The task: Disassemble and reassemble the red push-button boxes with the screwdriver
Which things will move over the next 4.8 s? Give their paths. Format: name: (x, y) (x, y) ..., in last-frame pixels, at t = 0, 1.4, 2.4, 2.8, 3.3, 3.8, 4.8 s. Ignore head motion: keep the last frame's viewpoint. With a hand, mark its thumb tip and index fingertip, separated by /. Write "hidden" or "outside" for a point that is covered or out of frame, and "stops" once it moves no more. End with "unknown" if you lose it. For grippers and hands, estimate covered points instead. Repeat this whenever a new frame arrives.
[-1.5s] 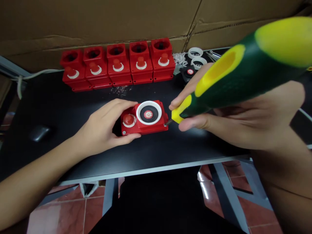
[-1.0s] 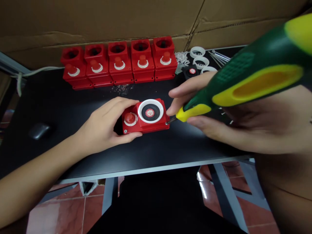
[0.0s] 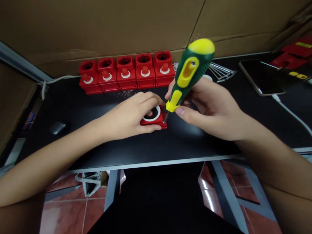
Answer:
green and yellow screwdriver: (187, 75) (174, 114) (230, 118) (251, 120) (237, 120) (237, 106) (237, 37)
small silver screw: (164, 122) hidden hidden (221, 121) (221, 121) (221, 121) hidden
small silver screw: hidden hidden hidden (129, 127) (131, 126) (139, 131) (164, 107)
left hand: (161, 128)/(162, 109) (158, 126)/(161, 111) (146, 131)/(146, 94) (137, 129)/(139, 99) (138, 129)/(141, 102) (140, 134)/(141, 101) (138, 131)/(141, 103)
right hand: (165, 115)/(165, 105) (168, 122)/(181, 120) unknown

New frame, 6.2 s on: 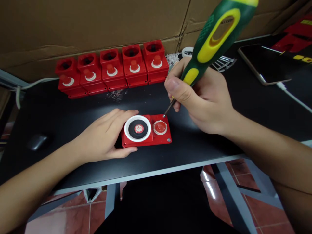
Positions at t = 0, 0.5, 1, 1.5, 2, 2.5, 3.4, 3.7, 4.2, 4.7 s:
green and yellow screwdriver: (210, 47) (192, 49) (192, 55) (192, 52) (196, 47) (202, 47) (199, 47) (203, 46) (196, 48) (206, 47)
right hand: (158, 78)/(172, 96) (151, 116)/(171, 92) (151, 121)/(179, 94) (149, 116)/(178, 92) (164, 104)/(168, 89) (143, 102)/(177, 86) (165, 96)/(168, 86) (151, 109)/(173, 84) (153, 110)/(172, 79) (171, 102)/(170, 89)

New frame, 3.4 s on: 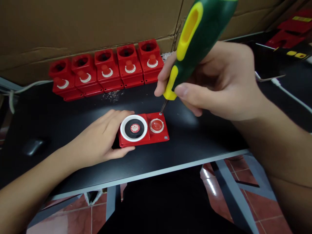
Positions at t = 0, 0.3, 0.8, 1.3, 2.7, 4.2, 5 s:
green and yellow screwdriver: (191, 45) (195, 45) (188, 47) (198, 46) (220, 54) (185, 43) (193, 41)
right hand: (160, 96)/(163, 86) (145, 110)/(168, 84) (148, 111)/(166, 79) (166, 102)/(165, 89) (150, 113)/(160, 98) (159, 106)/(163, 66) (165, 92)/(169, 67)

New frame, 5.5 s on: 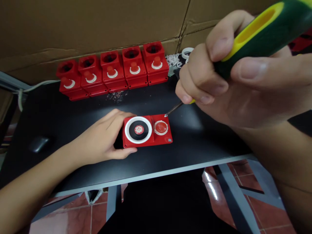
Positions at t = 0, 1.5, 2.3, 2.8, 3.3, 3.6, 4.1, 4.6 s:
red push-button box with white ring and black socket: (147, 131) (147, 132) (147, 132) (147, 132) (147, 131) (148, 131) (149, 131) (146, 125)
green and yellow screwdriver: hidden (185, 46) (176, 110) (172, 115) (270, 87) (258, 105) (245, 105) (296, 21)
small silver screw: (166, 116) (165, 117) hidden hidden (233, 96) (232, 110) (224, 111) (224, 111)
left hand: (136, 150)/(136, 122) (135, 150)/(135, 123) (135, 149)/(134, 123) (136, 149)/(136, 124) (137, 147)/(136, 115) (137, 144)/(136, 122) (140, 150)/(137, 122) (138, 143)/(131, 120)
right hand: (141, 23)/(234, 57) (162, 113)/(172, 83) (165, 119)/(177, 117) (163, 124)/(172, 120) (232, 92)/(245, 92) (231, 110)/(242, 112) (224, 109)/(237, 112) unknown

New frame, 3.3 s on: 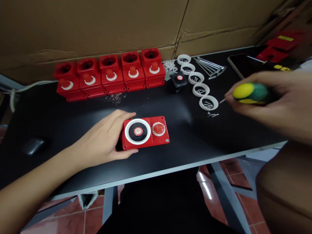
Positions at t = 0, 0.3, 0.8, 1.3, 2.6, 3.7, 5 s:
red push-button box with white ring and black socket: (145, 133) (145, 132) (147, 132) (144, 127) (140, 121) (139, 120) (143, 125)
green and yellow screwdriver: (253, 94) (244, 108) (233, 109) (266, 45) (200, 77) (195, 75) (195, 80)
small silver screw: (222, 101) (222, 113) (215, 114) (215, 114) hidden hidden hidden
small silver screw: (167, 140) (167, 140) (167, 140) (165, 134) (157, 124) (157, 122) (161, 134)
left hand: (135, 148)/(135, 117) (135, 146)/(135, 124) (139, 151)/(136, 124) (137, 144)/(129, 121) (134, 138)/(126, 118) (134, 138)/(127, 117) (133, 143)/(129, 114)
right hand: (222, 97)/(233, 97) (221, 113)/(231, 114) (215, 112)/(227, 114) unknown

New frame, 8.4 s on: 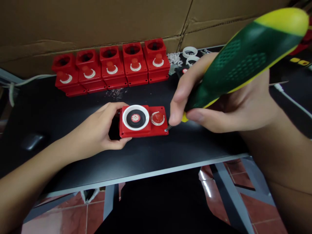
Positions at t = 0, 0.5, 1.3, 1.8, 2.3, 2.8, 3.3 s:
green and yellow screwdriver: (232, 68) (225, 68) (231, 68) (222, 65) (225, 58) (211, 69) (233, 67)
right hand: (174, 122)/(175, 108) (170, 137)/(172, 102) (189, 122)/(207, 126) (172, 123)/(186, 91) (170, 120)/(177, 113) (163, 149)/(160, 92) (162, 127)/(178, 113)

